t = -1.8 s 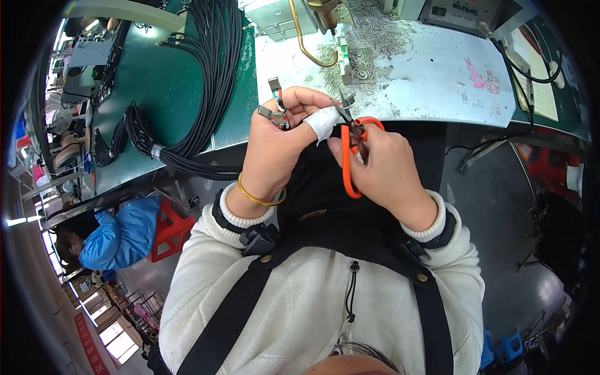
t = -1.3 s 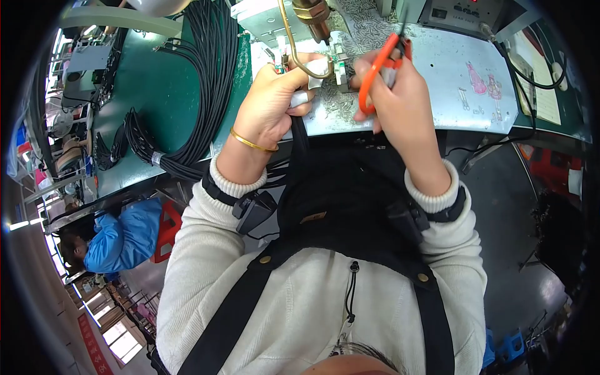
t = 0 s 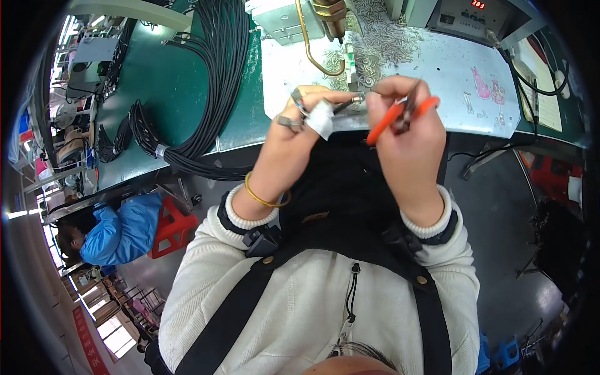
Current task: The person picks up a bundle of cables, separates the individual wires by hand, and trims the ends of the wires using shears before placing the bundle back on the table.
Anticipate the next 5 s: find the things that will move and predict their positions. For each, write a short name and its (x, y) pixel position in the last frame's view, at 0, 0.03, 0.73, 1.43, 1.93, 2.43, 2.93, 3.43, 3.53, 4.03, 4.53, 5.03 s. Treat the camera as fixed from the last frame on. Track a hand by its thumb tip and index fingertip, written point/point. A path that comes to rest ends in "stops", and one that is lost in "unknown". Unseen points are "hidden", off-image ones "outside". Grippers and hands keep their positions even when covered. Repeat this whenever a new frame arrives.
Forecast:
orange-handled shears: (401, 114) (397, 131) (396, 140) (402, 130) (362, 158) (345, 174) (408, 100) (381, 51) (382, 50) (386, 54) (398, 101) (382, 49)
left hand: (339, 115)/(342, 99) (340, 120)/(343, 104) (339, 144)/(344, 129) (343, 141)/(344, 123) (334, 133)/(336, 120) (327, 114)/(335, 101) (330, 68)/(336, 62) (330, 66)/(332, 62) (334, 68)/(333, 63) (334, 71)/(335, 64) (324, 108)/(328, 100) (330, 63)/(334, 63)
right hand: (367, 102)/(371, 95) (368, 109)/(373, 100) (358, 142)/(360, 153) (362, 136)/(361, 134) (348, 162)/(368, 163) (337, 173)/(347, 176) (376, 89)/(378, 77) (354, 56)/(359, 62) (354, 56)/(360, 63) (357, 60)/(361, 66) (367, 108)/(371, 110) (354, 56)/(360, 64)

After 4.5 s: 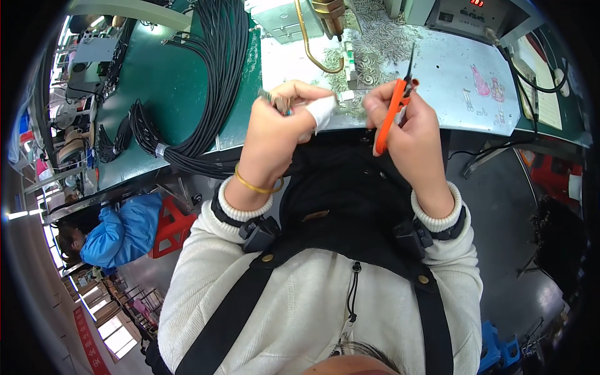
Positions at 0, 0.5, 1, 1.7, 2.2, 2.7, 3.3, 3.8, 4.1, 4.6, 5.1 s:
orange-handled shears: (398, 98) (382, 47) (380, 50) (400, 71) (366, 132) (369, 136) (385, 121) (378, 171) (400, 140) (359, 147) (393, 59)
bundle of black cables: (181, 157) (183, 152) (189, 145) (186, 154) (181, 163) (179, 163) (180, 163) (181, 165) (182, 164) (184, 161) (184, 157)
left hand: (324, 106)/(328, 98) (331, 62)/(334, 61) (331, 64)/(328, 62) (327, 84)/(333, 80) (347, 150)/(349, 103) (352, 156)/(348, 111) (333, 133)/(339, 123) (339, 143)/(341, 126) (341, 136)/(340, 120) (341, 128)/(340, 111) (329, 64)/(334, 57)
right hand: (367, 105)/(371, 108) (354, 54)/(360, 62) (357, 57)/(359, 65) (364, 74)/(366, 80) (346, 132)/(349, 121) (351, 138)/(354, 131) (350, 127)/(352, 145) (364, 133)/(365, 130) (360, 128)/(364, 124) (345, 151)/(366, 153) (365, 62)/(371, 73)

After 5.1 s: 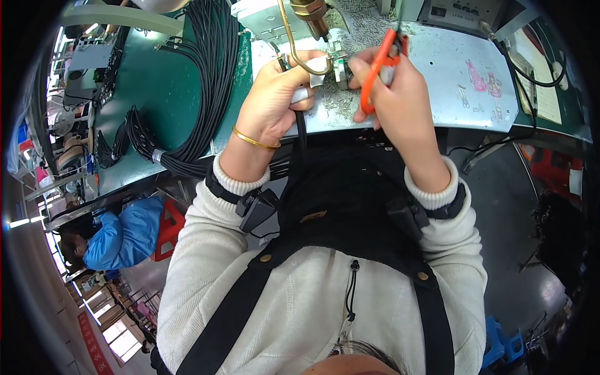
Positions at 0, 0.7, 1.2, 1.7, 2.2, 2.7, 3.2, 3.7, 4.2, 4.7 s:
orange-handled shears: (383, 56) (371, 49) (394, 75) (358, 148) (375, 131) (373, 131) (377, 132) (371, 184) (394, 153) (351, 155)
bundle of black cables: (177, 163) (180, 152) (175, 163) (174, 171) stops
left hand: (318, 64)/(324, 57) (316, 69)/(319, 61) (312, 97)/(327, 84) (342, 165)/(341, 124) (339, 171)/(342, 155) (316, 157)/(338, 146) (325, 145)/(329, 134) (327, 150)/(327, 134) (324, 142)/(323, 122) (322, 138)/(321, 121)
right hand: (354, 60)/(361, 72) (343, 60)/(349, 63) (354, 79)/(361, 84) (335, 156)/(339, 149) (351, 138)/(359, 136) (345, 135)/(347, 157) (338, 151)/(336, 148) (356, 145)/(346, 137) (349, 145)/(358, 142) (338, 156)/(361, 163)

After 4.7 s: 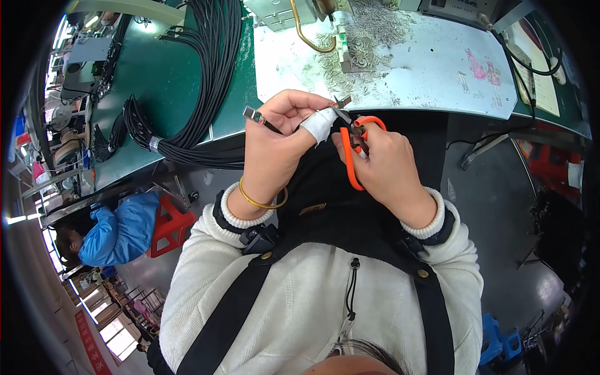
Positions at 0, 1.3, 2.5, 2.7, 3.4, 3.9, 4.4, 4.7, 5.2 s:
orange-handled shears: (352, 139) (372, 35) (370, 141) (396, 110) (369, 147) (383, 137) (351, 132) (393, 73) (370, 33)
bundle of black cables: (174, 152) (175, 132) (170, 154) (171, 153) (171, 154) (171, 151) (173, 149) (174, 146) (174, 137)
left hand: (325, 118)/(324, 102) (320, 48)/(322, 47) (349, 130)/(360, 118) (332, 113)/(338, 100) (327, 118)/(327, 103) (324, 112)/(328, 96) (325, 98)/(330, 84) (319, 50)/(328, 44) (317, 54)/(325, 46)
right hand: (340, 140)/(363, 147) (346, 40)/(350, 47) (339, 119)/(353, 113) (360, 104)/(366, 107) (356, 112)/(351, 104) (345, 130)/(358, 116) (338, 133)/(358, 144) (358, 71)/(362, 88) (345, 39)/(350, 45)

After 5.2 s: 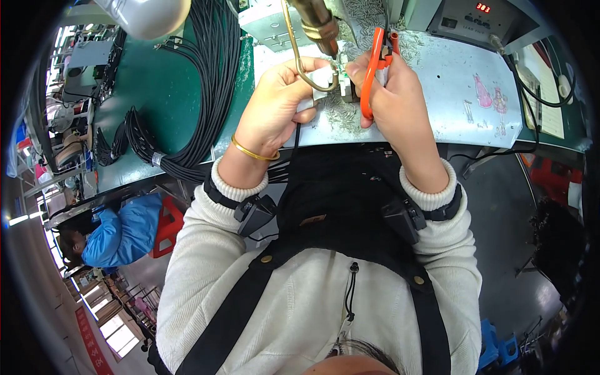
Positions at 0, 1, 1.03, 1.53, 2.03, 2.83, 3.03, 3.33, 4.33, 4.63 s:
orange-handled shears: (376, 58) (399, 110) (400, 110) (393, 138) (415, 110) (382, 66) (375, 57) (378, 56) (422, 148) (325, 159)
bundle of black cables: (177, 166) (170, 179) (169, 180) (164, 187) (169, 179) (177, 163) (178, 164) (174, 170) (202, 152) (198, 151)
left hand: (320, 80)/(329, 70) (315, 129)/(326, 114) (315, 132)/(326, 116) (314, 153)/(320, 139) (321, 107)/(332, 96) (322, 74)/(329, 70) (321, 73)/(326, 69) (327, 77)/(333, 69) (207, 115)/(194, 105) (200, 110)/(192, 95)
right hand: (349, 65)/(354, 70) (354, 111)/(358, 117) (354, 114)/(358, 120) (345, 144)/(351, 150) (376, 102)/(377, 110) unknown

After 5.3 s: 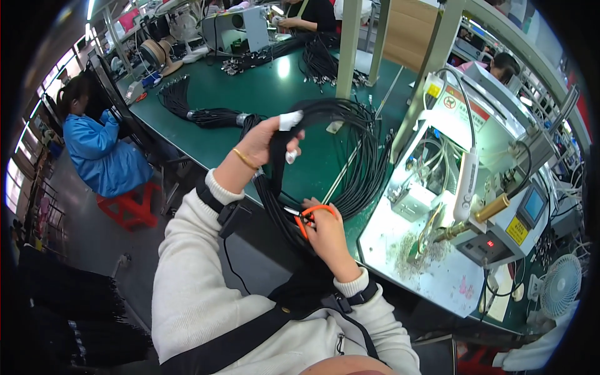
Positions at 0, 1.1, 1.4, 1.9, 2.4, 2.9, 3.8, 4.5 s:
orange-handled shears: (307, 216) (304, 201) (303, 198) (309, 197) (327, 194) (349, 210) (360, 260) (380, 266)
bundle of black cables: (275, 173) (255, 158) (253, 160) (253, 192) (267, 159) (268, 199) (304, 240) (335, 228)
left hand: (297, 116)/(304, 135) (207, 40)/(224, 42) (179, 41)/(193, 38) (221, 95)/(241, 104) (168, 25)/(175, 28) (242, 161)/(255, 145) (336, 238)/(343, 217) (368, 240)/(374, 226)
right hand: (307, 220)/(305, 209) (302, 205)/(306, 200) (303, 203)/(307, 199) (309, 200)/(316, 199) (326, 199)/(332, 199) (333, 196)/(332, 191) (345, 249)/(344, 247) (361, 253)/(355, 252)

